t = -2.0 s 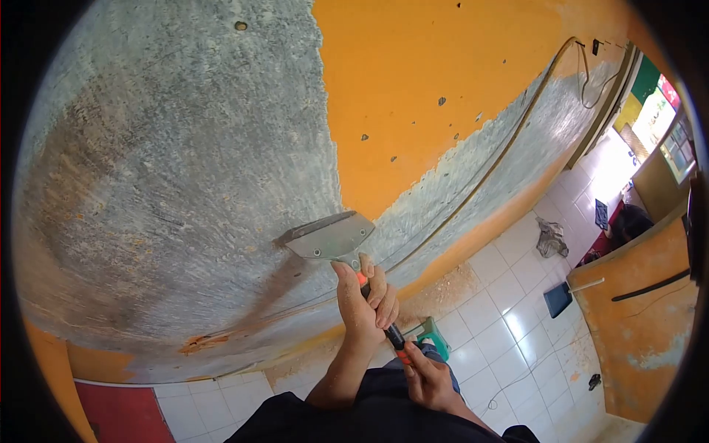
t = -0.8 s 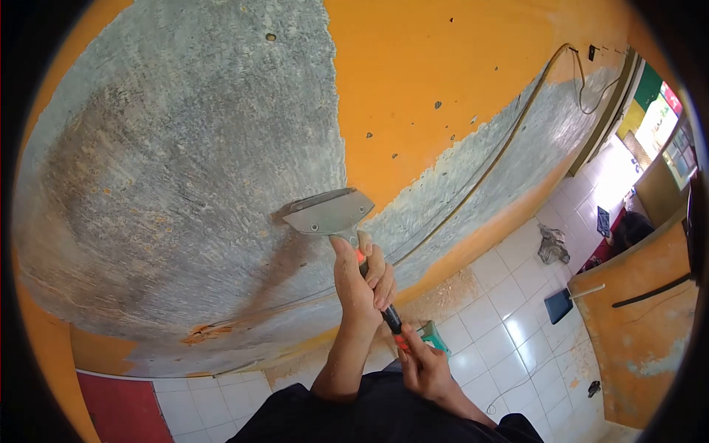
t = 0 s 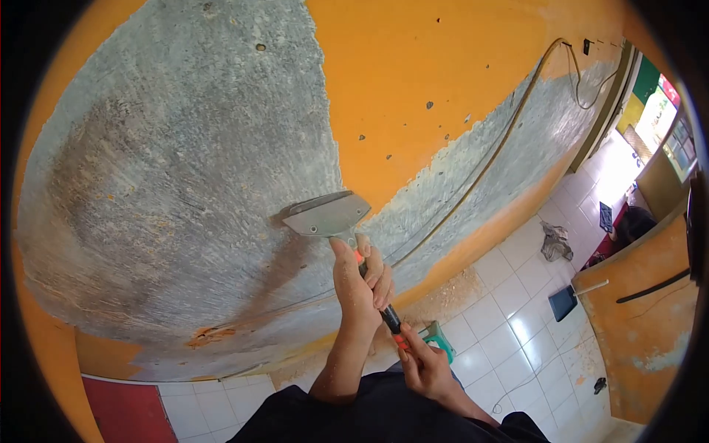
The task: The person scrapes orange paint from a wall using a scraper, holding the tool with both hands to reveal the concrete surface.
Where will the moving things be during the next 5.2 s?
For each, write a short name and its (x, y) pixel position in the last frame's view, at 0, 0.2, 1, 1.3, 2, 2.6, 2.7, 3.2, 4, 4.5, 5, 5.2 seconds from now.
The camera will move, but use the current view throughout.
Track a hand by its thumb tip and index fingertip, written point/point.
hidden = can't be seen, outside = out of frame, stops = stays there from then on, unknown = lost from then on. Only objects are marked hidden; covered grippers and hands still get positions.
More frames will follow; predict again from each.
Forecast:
right hand: (404, 357)/(407, 327) (405, 358)/(405, 328) (416, 355)/(414, 325) (418, 351)/(418, 320) (418, 352)/(417, 322) (416, 348)/(415, 318) (414, 351)/(414, 320) (416, 354)/(416, 323) (418, 357)/(416, 325) (417, 355)/(417, 323) (419, 356)/(418, 323) (415, 350)/(415, 318)

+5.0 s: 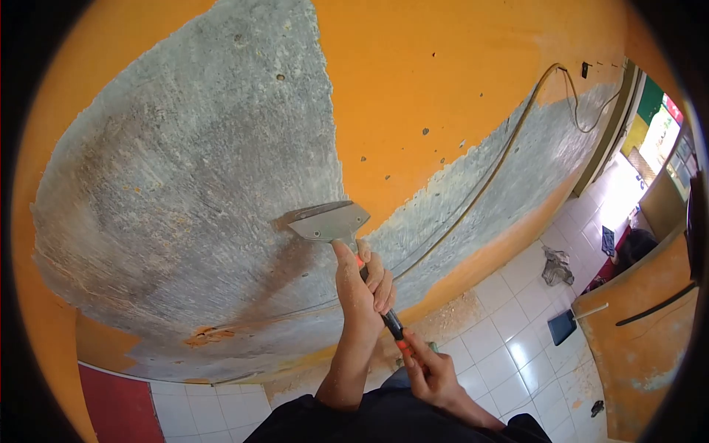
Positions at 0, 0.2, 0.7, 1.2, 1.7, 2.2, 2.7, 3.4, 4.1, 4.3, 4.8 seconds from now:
metal paint scraper with black and orange handle: (332, 225) (330, 224) (327, 218) (328, 207) (331, 207) (323, 197) (324, 185) (320, 169) (318, 166) (316, 148) (309, 128)
left hand: (331, 244)/(367, 260) (328, 244)/(363, 257) (321, 238)/(362, 255) (322, 229)/(362, 245) (326, 229)/(355, 239) (316, 220)/(350, 228) (320, 213)/(354, 220) (316, 196)/(347, 208) (315, 192)/(350, 204) (312, 182)/(351, 190) (301, 158)/(344, 163)
right hand: (408, 363)/(408, 332) (404, 358)/(405, 327) (402, 358)/(404, 327) (402, 365)/(408, 329) (404, 371)/(410, 344) (414, 368)/(416, 341) (415, 366)/(418, 338) (419, 371)/(420, 342) (421, 372)/(427, 340) (426, 364)/(433, 329) (430, 358)/(438, 322)

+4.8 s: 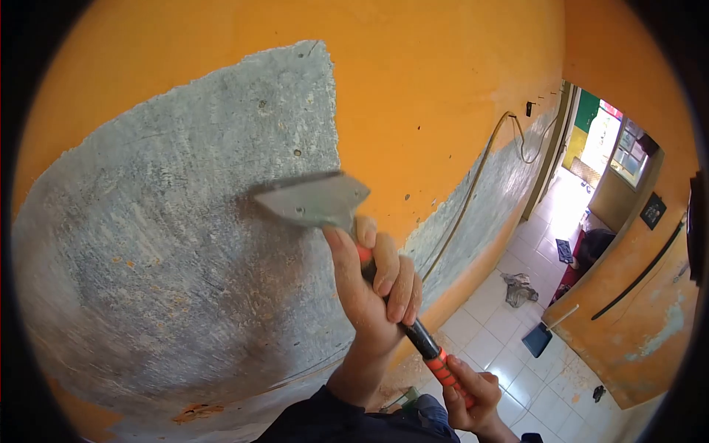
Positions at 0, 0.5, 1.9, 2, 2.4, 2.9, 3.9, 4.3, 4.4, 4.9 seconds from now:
metal paint scraper with black and orange handle: (319, 204) (327, 215) (323, 176) (321, 148) (332, 172) (330, 169) (330, 138) (335, 143) (329, 116) (328, 93)
left hand: (322, 235)/(372, 239) (327, 241)/(374, 251) (337, 206)/(394, 212) (330, 189)/(389, 192) (339, 203)/(392, 209) (328, 200)/(389, 208) (326, 178)/(391, 184) (336, 163)/(399, 167) (326, 160)/(394, 166) (333, 137)/(402, 143)
right hand: (450, 389)/(452, 358) (451, 391)/(452, 358) (479, 373)/(479, 338) (482, 369)/(482, 332) (487, 376)/(486, 340) (484, 373)/(486, 339) (490, 369)/(492, 329) (496, 363)/(499, 320) (497, 361)/(499, 317) (504, 350)/(505, 303)

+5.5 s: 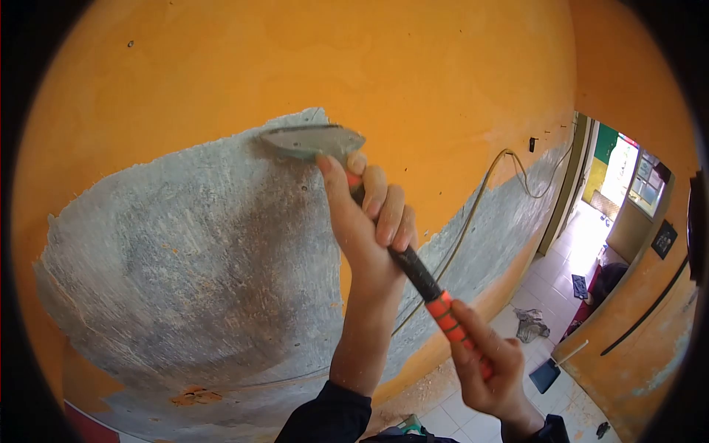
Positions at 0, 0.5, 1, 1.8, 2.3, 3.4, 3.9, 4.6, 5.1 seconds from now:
metal paint scraper with black and orange handle: (318, 143) (317, 136) (314, 127) (318, 134) (317, 136) (327, 153) (329, 153) (328, 148) (325, 134)
left hand: (319, 167)/(361, 175) (322, 159)/(364, 165) (319, 151)/(359, 157) (321, 152)/(361, 162) (325, 153)/(364, 160) (330, 168)/(370, 176) (331, 167)/(371, 175) (329, 165)/(368, 172) (329, 147)/(369, 157)
right hand: (460, 348)/(459, 304) (461, 345)/(463, 293) (467, 339)/(467, 287) (456, 342)/(456, 294) (462, 343)/(465, 294) (462, 355)/(462, 309) (463, 350)/(462, 305) (464, 351)/(466, 303) (470, 338)/(470, 289)

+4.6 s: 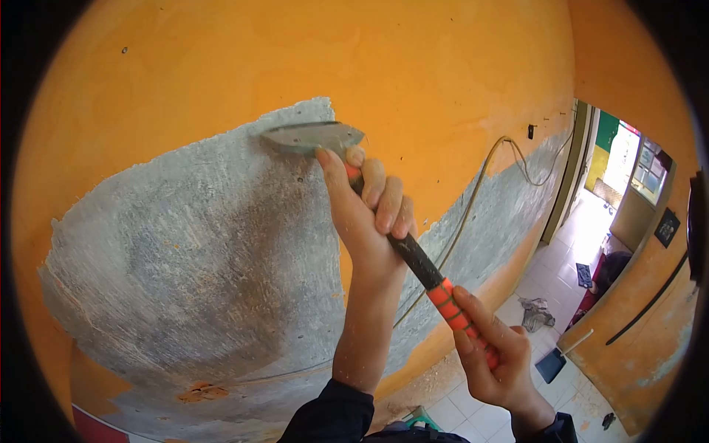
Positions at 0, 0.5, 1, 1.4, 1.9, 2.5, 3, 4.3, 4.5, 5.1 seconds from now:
metal paint scraper with black and orange handle: (318, 138) (314, 125) (318, 113) (318, 165) (340, 299) (338, 328) (336, 322) stops
left hand: (320, 155)/(359, 161) (319, 138)/(359, 145) (317, 127)/(359, 134) (314, 189)/(357, 193) (341, 305)/(364, 317) (347, 326)/(357, 337) (347, 320)/(354, 337) (328, 327)/(360, 331) stops
right hand: (462, 338)/(462, 289) (467, 325)/(465, 274) (462, 324)/(461, 271) (441, 353)/(442, 308) (396, 397)/(394, 389) (385, 394)/(384, 411) (385, 391)/(384, 411) (386, 401)/(378, 407) (386, 409)/(385, 389) (386, 404)/(385, 387)

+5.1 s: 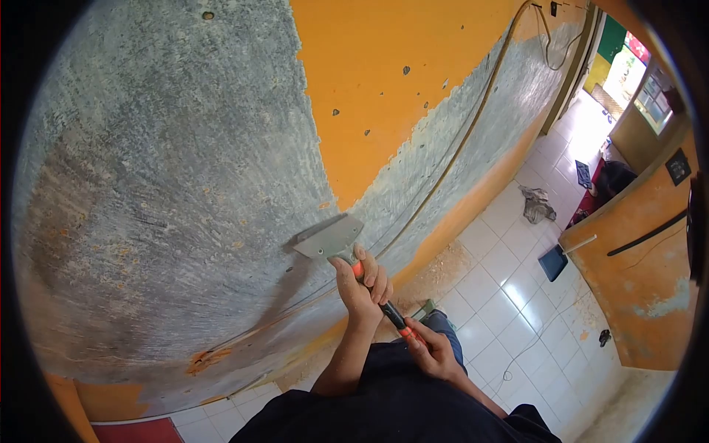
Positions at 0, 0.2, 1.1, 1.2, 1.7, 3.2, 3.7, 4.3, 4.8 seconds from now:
metal paint scraper with black and orange handle: (332, 240) (335, 241) (329, 233) (325, 228) (324, 225) (326, 226) (321, 222) stops

